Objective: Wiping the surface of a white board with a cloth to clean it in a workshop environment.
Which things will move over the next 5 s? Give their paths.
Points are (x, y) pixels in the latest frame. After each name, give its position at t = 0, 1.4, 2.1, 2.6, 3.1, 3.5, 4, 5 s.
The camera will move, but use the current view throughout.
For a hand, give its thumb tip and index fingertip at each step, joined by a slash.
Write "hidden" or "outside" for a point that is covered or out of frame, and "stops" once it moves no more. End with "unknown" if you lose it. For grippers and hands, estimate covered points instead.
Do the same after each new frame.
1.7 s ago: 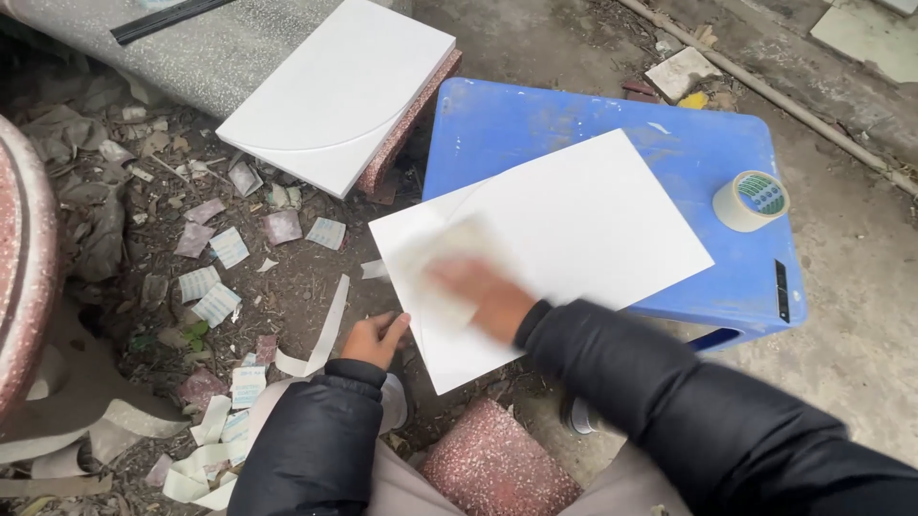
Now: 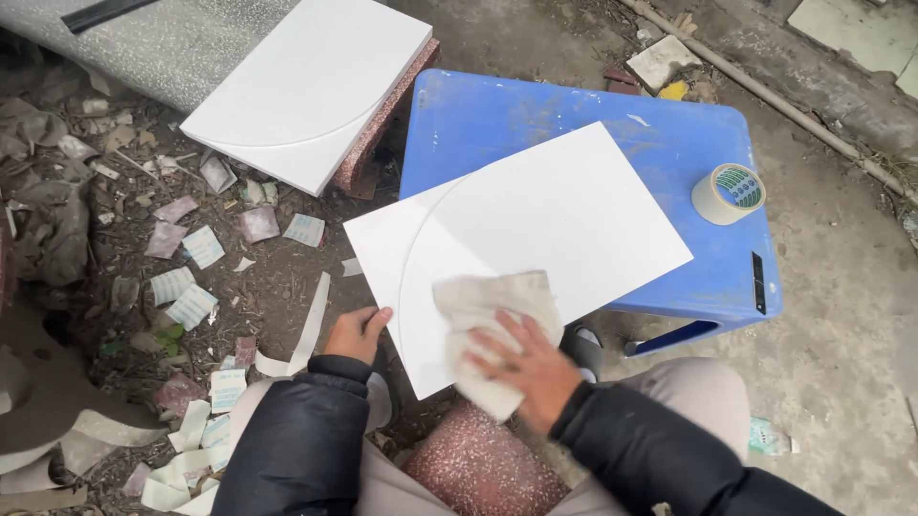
white board with curved groove: (514, 251) (521, 249) (515, 254) (550, 276) stops
off-white cloth: (495, 333) (615, 214) (618, 246) outside (813, 352) (816, 421) (774, 388) (911, 507)
left hand: (389, 302)/(378, 308) (393, 309)/(394, 327) (389, 306)/(391, 317) (547, 126)/(512, 73) (902, 331)/(868, 316) (857, 335)/(801, 353) (760, 295)/(737, 291) (735, 244)/(714, 224)
right hand: (520, 373)/(485, 328) (574, 247)/(567, 205) (579, 282)/(587, 241) outside (792, 342)/(768, 322) outside/(859, 379) (893, 436)/(847, 449) (784, 390)/(781, 378)

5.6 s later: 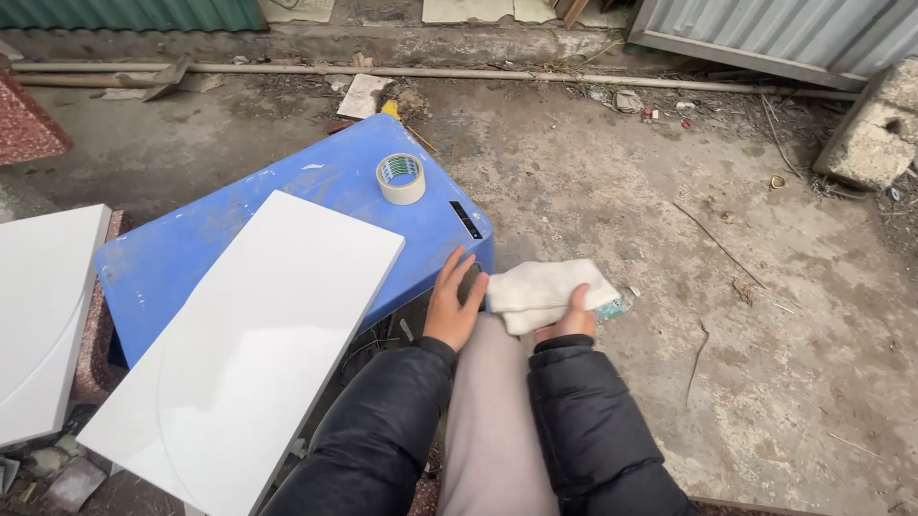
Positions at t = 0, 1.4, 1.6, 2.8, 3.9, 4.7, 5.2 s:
white board with curved groove: (251, 344) (251, 344) (251, 344) (291, 320) (302, 320) (319, 312) (309, 316)
off-white cloth: (548, 291) (461, 302) (363, 362) (281, 409) (391, 212) (367, 216) (389, 413)
left hand: (482, 274)/(473, 256) (252, 422)/(223, 396) (303, 430)/(256, 397) (130, 490)/(209, 449) (179, 446)/(200, 453) (151, 484)/(116, 471) (139, 382)/(133, 390)
right hand: (590, 275)/(580, 290) (465, 308)/(468, 276) (380, 377)/(372, 343) (305, 426)/(257, 406) (381, 243)/(355, 214) (351, 255)/(349, 218) (352, 362)/(393, 373)

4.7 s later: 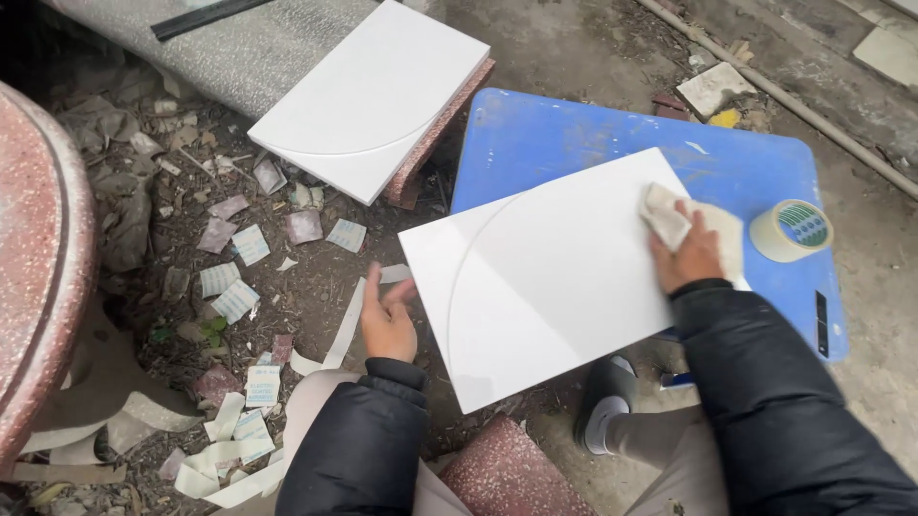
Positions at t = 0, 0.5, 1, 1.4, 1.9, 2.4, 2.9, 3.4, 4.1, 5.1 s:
white board with curved groove: (565, 268) (541, 256) (548, 256) (538, 264) (534, 236) (545, 234) (549, 279) (548, 286) (566, 277) (547, 275)
off-white cloth: (691, 229) (579, 412) (611, 323) (636, 237) (785, 260) (618, 360) (707, 288) (687, 237) (542, 297) (628, 318)
left hand: (397, 302)/(380, 270) (412, 208)/(397, 207) (406, 298)/(405, 298) (560, 426)/(535, 415) (632, 391)/(606, 386) (412, 224)/(376, 213) (409, 304)/(394, 317) (396, 314)/(393, 309) (383, 334)/(387, 295) (421, 283)/(392, 273)
right hand: (643, 249)/(667, 215) (598, 353)/(595, 377) (605, 300)/(618, 304) (612, 232)/(626, 218) (790, 273)/(799, 250) (593, 388)/(572, 336) (647, 286)/(665, 251) (614, 227)/(625, 197) (527, 341)/(504, 305) (588, 349)/(584, 306)

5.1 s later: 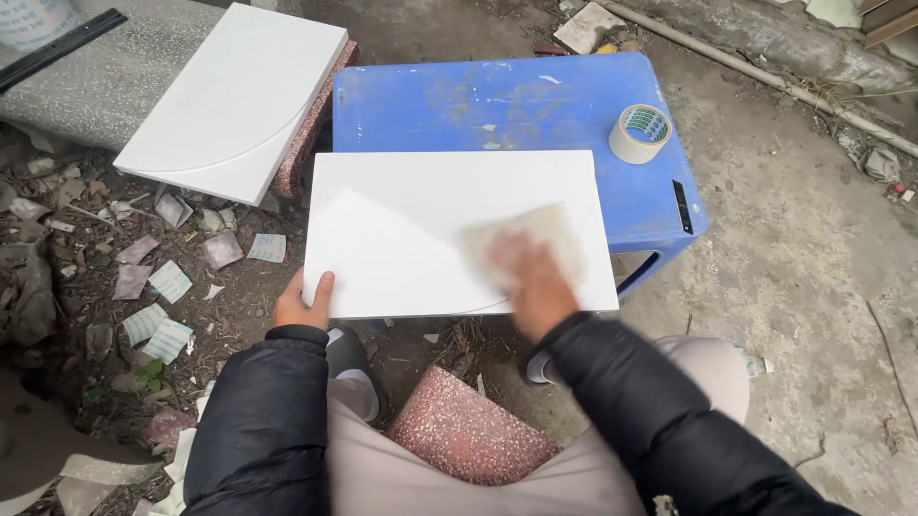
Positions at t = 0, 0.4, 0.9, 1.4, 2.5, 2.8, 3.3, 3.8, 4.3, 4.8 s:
off-white cloth: (525, 248) (470, 298) (664, 231) (523, 345) (482, 329) (548, 301) (500, 334) (479, 326) (522, 315) (488, 322)
left hand: (332, 267)/(306, 267) (335, 269)/(290, 260) (411, 288)/(385, 256) (426, 304)/(408, 274) (415, 322)/(433, 295) (415, 311)/(433, 293) (409, 292)/(427, 274) (417, 289)/(434, 265) (415, 296)/(432, 268) (414, 296)/(432, 267)
right hand: (497, 286)/(485, 248) (460, 343)/(441, 301) (706, 178)/(702, 207) (515, 319)/(524, 311) (478, 329)/(479, 316) (538, 296)/(542, 292) (494, 331)/(490, 315) (476, 314)/(462, 308) (524, 310)/(503, 296) (491, 322)/(470, 308)

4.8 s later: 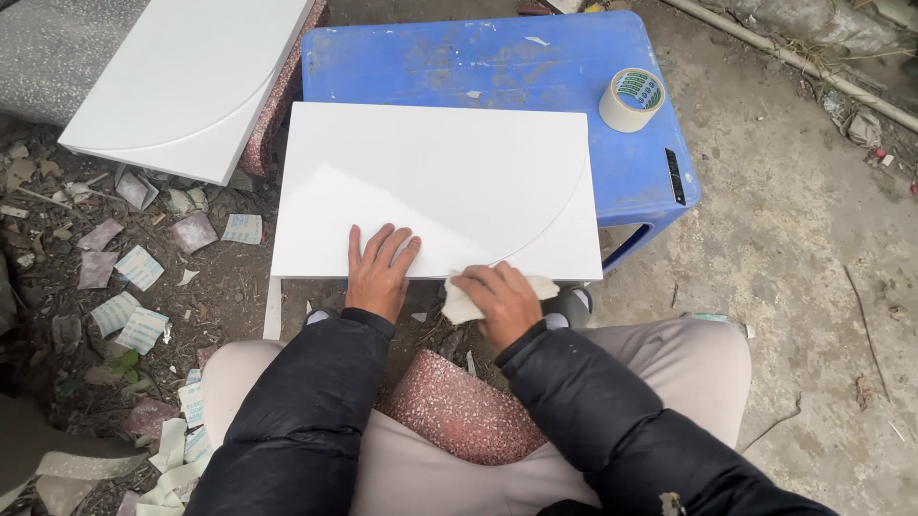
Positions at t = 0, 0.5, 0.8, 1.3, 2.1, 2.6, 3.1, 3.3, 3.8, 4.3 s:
off-white cloth: (478, 298) (542, 289) (487, 304) (467, 304) (479, 290) (476, 294) (499, 276) (527, 260) (536, 272) (518, 270)
left hand: (400, 273)/(418, 243) (401, 276)/(419, 245) (399, 279)/(419, 247) (401, 277)/(420, 246) (402, 278)/(419, 248) (401, 280)/(418, 248) (400, 278)/(418, 248) (399, 276)/(417, 247) (403, 271)/(419, 242) (435, 268)/(454, 243)
right hand: (480, 297)/(458, 284) (535, 291)/(516, 268) (470, 299)/(465, 286) (455, 290)/(446, 283) (475, 287)/(483, 279) (473, 294)/(470, 277) (500, 278)/(506, 269) (522, 263)/(529, 255) (529, 272)/(532, 255) (509, 270)/(514, 255)

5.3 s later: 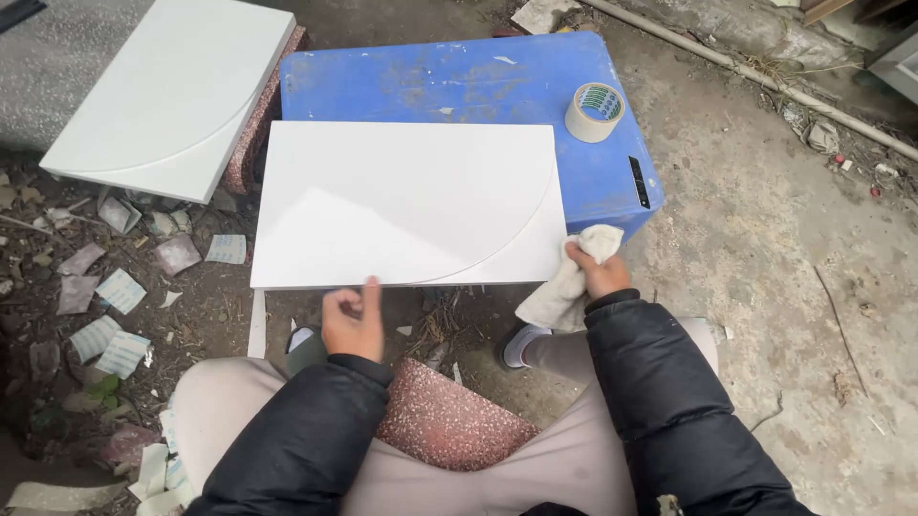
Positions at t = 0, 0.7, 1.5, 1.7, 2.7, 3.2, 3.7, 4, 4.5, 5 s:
white board with curved groove: (412, 202) (375, 216) stops
off-white cloth: (568, 278) (501, 345) (479, 291) (499, 279) (478, 294) (499, 285) (534, 255) (555, 220) (556, 257) (556, 204)
left hand: (377, 283)/(366, 301) (292, 277)/(293, 285) (410, 297)/(407, 307) (412, 294)/(407, 308) stops
right hand: (566, 242)/(585, 237) (489, 311)/(507, 297) (478, 294)/(483, 282) (494, 282)/(502, 270) (479, 294)/(476, 285) (492, 285)/(495, 274) (525, 251)/(528, 245) (549, 212)/(554, 208) (533, 245)/(550, 238) (547, 201)/(563, 194)

